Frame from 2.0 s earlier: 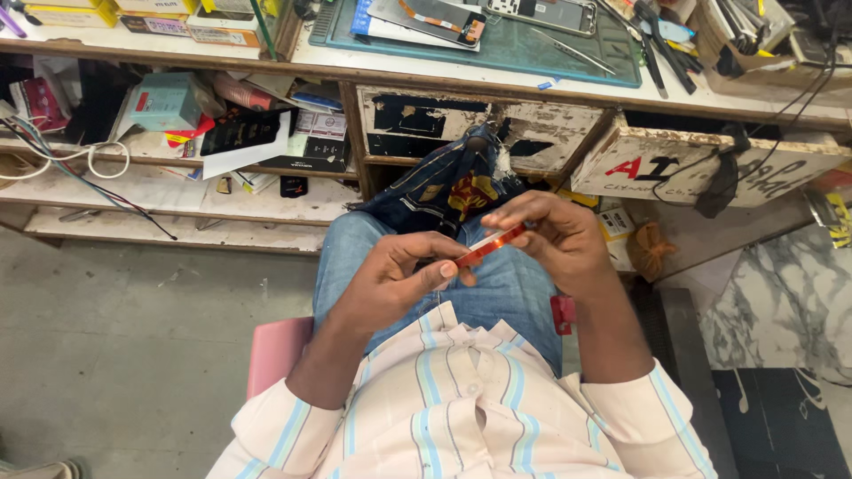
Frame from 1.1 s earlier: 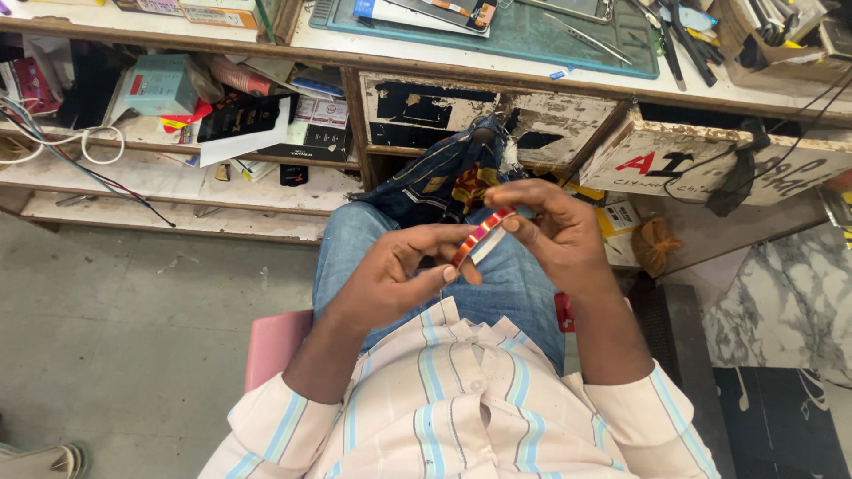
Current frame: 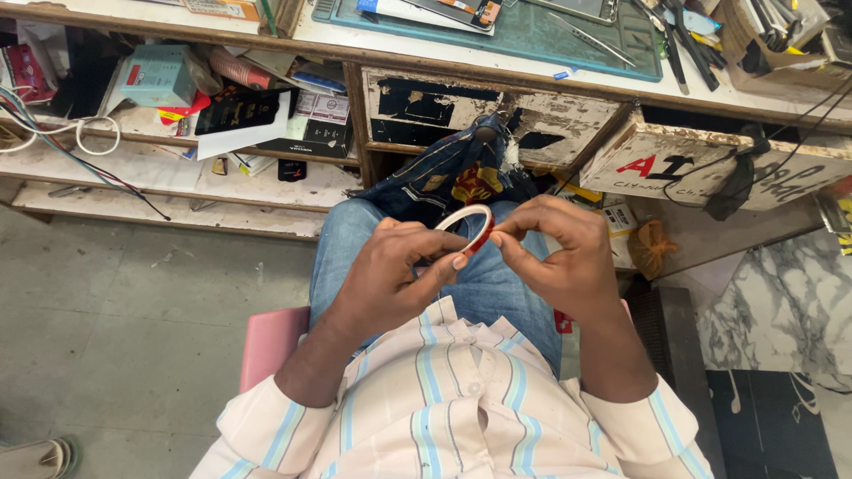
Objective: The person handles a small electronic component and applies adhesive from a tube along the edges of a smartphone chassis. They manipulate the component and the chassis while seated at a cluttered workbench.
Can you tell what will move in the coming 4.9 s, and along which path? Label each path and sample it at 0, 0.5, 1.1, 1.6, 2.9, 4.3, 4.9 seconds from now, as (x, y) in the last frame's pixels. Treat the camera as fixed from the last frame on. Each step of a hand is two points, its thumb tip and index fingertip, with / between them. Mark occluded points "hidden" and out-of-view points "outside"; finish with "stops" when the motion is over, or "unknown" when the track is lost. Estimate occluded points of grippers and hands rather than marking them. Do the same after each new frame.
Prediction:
red-amber tape roll: (462, 233) (445, 224) (559, 417) (577, 448) (471, 275) outside outside
amber tape strip: hidden (488, 245) hidden hidden (589, 280) (612, 169) (618, 168)
phone display panel with orange flex cable: (450, 11) (450, 11) (450, 11) (450, 11) (450, 11) (450, 11) outside
left hand: (466, 265)/(469, 252) (460, 253)/(452, 250) (554, 347)/(533, 340) (617, 126)/(610, 117) (448, 278)/(454, 285) outside (431, 30)/outside
right hand: (496, 239)/(501, 231) (515, 250)/(522, 243) (655, 346)/(669, 345) (720, 409)/(733, 404) (615, 254)/(624, 254) (619, 165)/(629, 160) (629, 163)/(633, 156)

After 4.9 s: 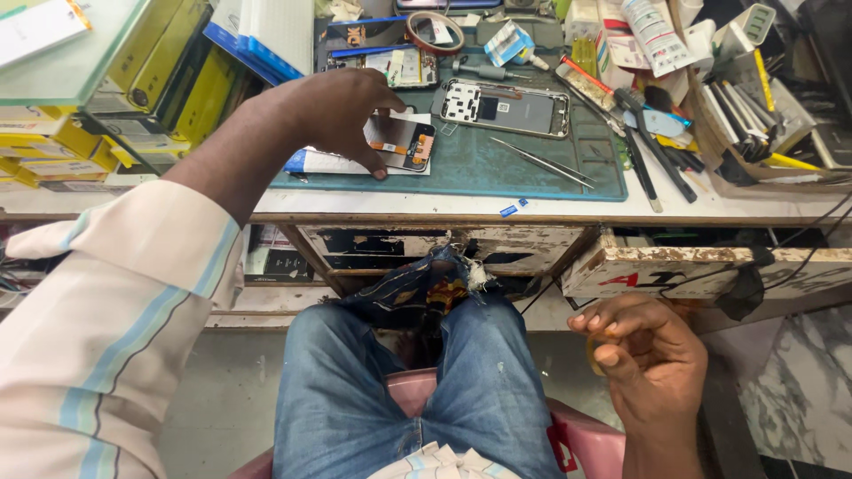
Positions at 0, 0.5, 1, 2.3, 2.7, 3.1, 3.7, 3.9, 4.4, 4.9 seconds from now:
amber tape strip: (594, 353) (605, 358) (633, 432) (586, 393) (527, 381) (538, 372) (527, 372) (511, 381) (480, 429) (483, 438)
phone display panel with orange flex cable: (389, 140) (495, 257) outside (449, 421) (468, 428) (457, 427) (466, 407) (473, 416) stops
left hand: (381, 179)/(399, 111) (415, 219)/(409, 127) (478, 439)/(459, 390) (479, 396)/(429, 362) (464, 401)/(444, 365) (446, 412)/(436, 353) (453, 413)/(425, 355) (438, 403)/(432, 368) (451, 425)/(468, 416) (457, 441)/(468, 431)
right hand: (604, 353)/(612, 332) (623, 371)/(624, 341) (675, 446)/(614, 410) (607, 394)/(570, 386) (543, 378)/(515, 373) (551, 369)/(523, 365) (540, 366)/(514, 363) (526, 378)/(503, 380) (507, 409)/(465, 401) (510, 419)/(458, 411)

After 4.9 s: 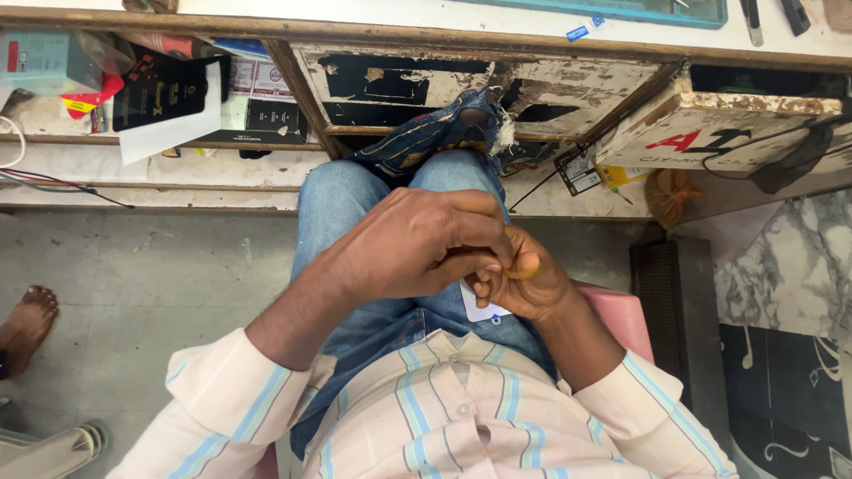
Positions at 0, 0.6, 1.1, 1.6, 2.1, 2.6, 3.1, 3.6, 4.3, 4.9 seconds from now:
amber tape strip: (513, 271) (493, 273) (476, 254) (465, 201) (463, 205) (461, 209) (485, 226) (488, 232) stops
phone display panel with orange flex cable: (485, 295) (485, 295) (485, 295) (485, 295) (485, 295) (485, 295) (465, 264) (468, 269) stops
left hand: (489, 267)/(503, 255) (466, 279)/(477, 266) (448, 260)/(453, 252) (447, 205)/(446, 200) (445, 206)/(441, 207) (441, 212)/(439, 210) (455, 223)/(457, 220) (459, 229)/(459, 224) (463, 232)/(465, 227) (463, 233)/(468, 225)
right hand: (540, 256)/(474, 254) (535, 250)/(501, 254) (499, 255)/(498, 254) (481, 202)/(484, 195) (480, 206)/(481, 201) (478, 211)/(479, 207) (511, 228)/(508, 219) (516, 237)/(514, 230) (520, 238)/(518, 234) (524, 242)/(522, 234)

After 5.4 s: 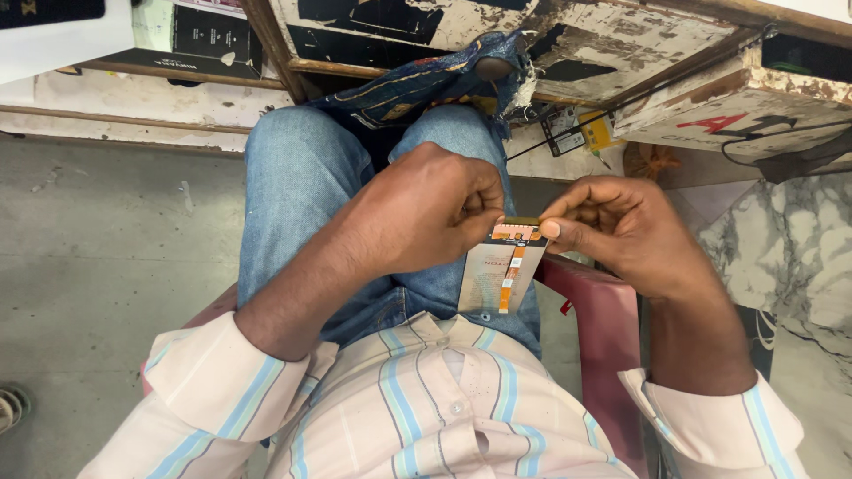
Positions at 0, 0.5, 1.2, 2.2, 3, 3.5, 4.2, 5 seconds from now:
left hand: (492, 222)/(486, 211) (484, 226)/(484, 218) (491, 216)/(491, 209) (491, 215)/(484, 209) (495, 218)/(489, 211) (489, 219)/(488, 214) (486, 222)/(485, 217) (502, 225)/(508, 212)

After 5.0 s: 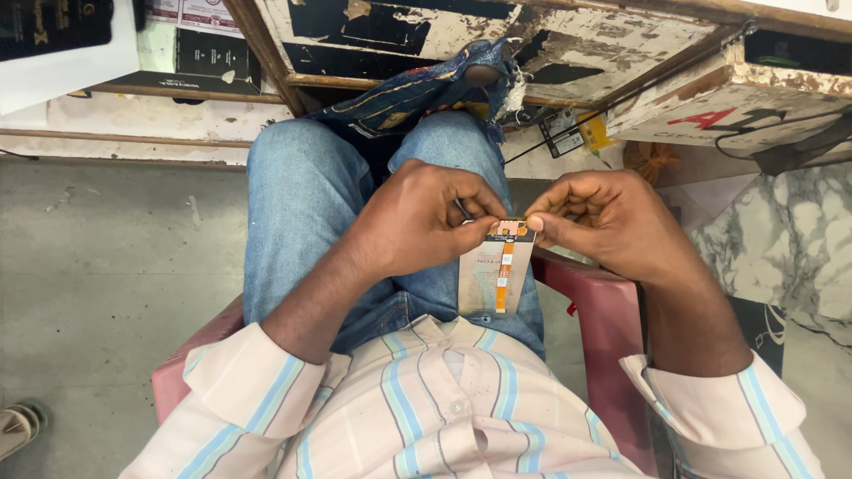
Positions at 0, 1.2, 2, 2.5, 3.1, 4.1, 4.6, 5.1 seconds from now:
amber tape strip: (510, 220) (502, 223) (510, 223) (509, 226) hidden hidden (503, 232) (494, 231)
left hand: (493, 227)/(499, 214) (484, 237)/(495, 218) (478, 245)/(489, 223) (481, 248)/(486, 232) (503, 227)/(494, 224) (499, 237)/(489, 228) (493, 238)/(496, 226) (471, 238)/(501, 227)
right hand: (538, 225)/(532, 218) (526, 244)/(517, 220) (547, 190)/(524, 213) (526, 221)/(521, 226) (527, 233)/(521, 232) (514, 230)/(516, 220) (513, 241)/(523, 229) (516, 239)/(524, 226)

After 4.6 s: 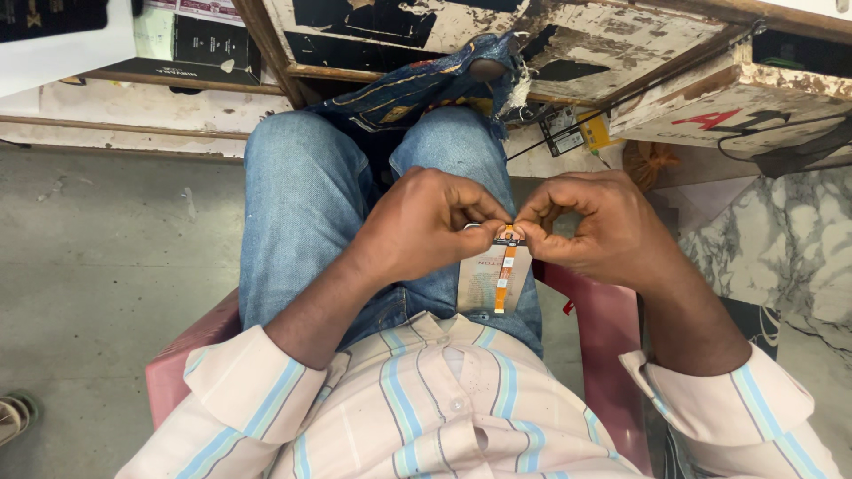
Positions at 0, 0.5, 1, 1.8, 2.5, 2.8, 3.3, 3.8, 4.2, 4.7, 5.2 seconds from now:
amber tape strip: (509, 226) (500, 226) (503, 224) (505, 223) (517, 225) (522, 226) (530, 227) (528, 237) (521, 240) (529, 239) (538, 238)
phone display panel with orange flex cable: (494, 270) (495, 271) (492, 271) (491, 269) (497, 269) (502, 267) (506, 267) (516, 268) (513, 268) (508, 266) (524, 265)
left hand: (499, 233)/(502, 220) (476, 232)/(506, 221) (492, 230)/(502, 223) (497, 228)/(500, 223) (492, 232)/(504, 223) (506, 234)/(515, 233) (513, 236)/(521, 231) (527, 249)/(533, 239) (529, 253)/(536, 240) (529, 256)/(534, 251) (529, 250)/(539, 240)
right hand: (519, 235)/(529, 223) (522, 234)/(530, 221) (520, 234)/(527, 221) (523, 228)/(531, 220) (544, 232)/(534, 221) (552, 241)/(541, 219) (551, 241)/(569, 227) (555, 246)/(555, 237) (546, 245)/(551, 239) (536, 249)/(535, 242) (571, 242)/(573, 242)

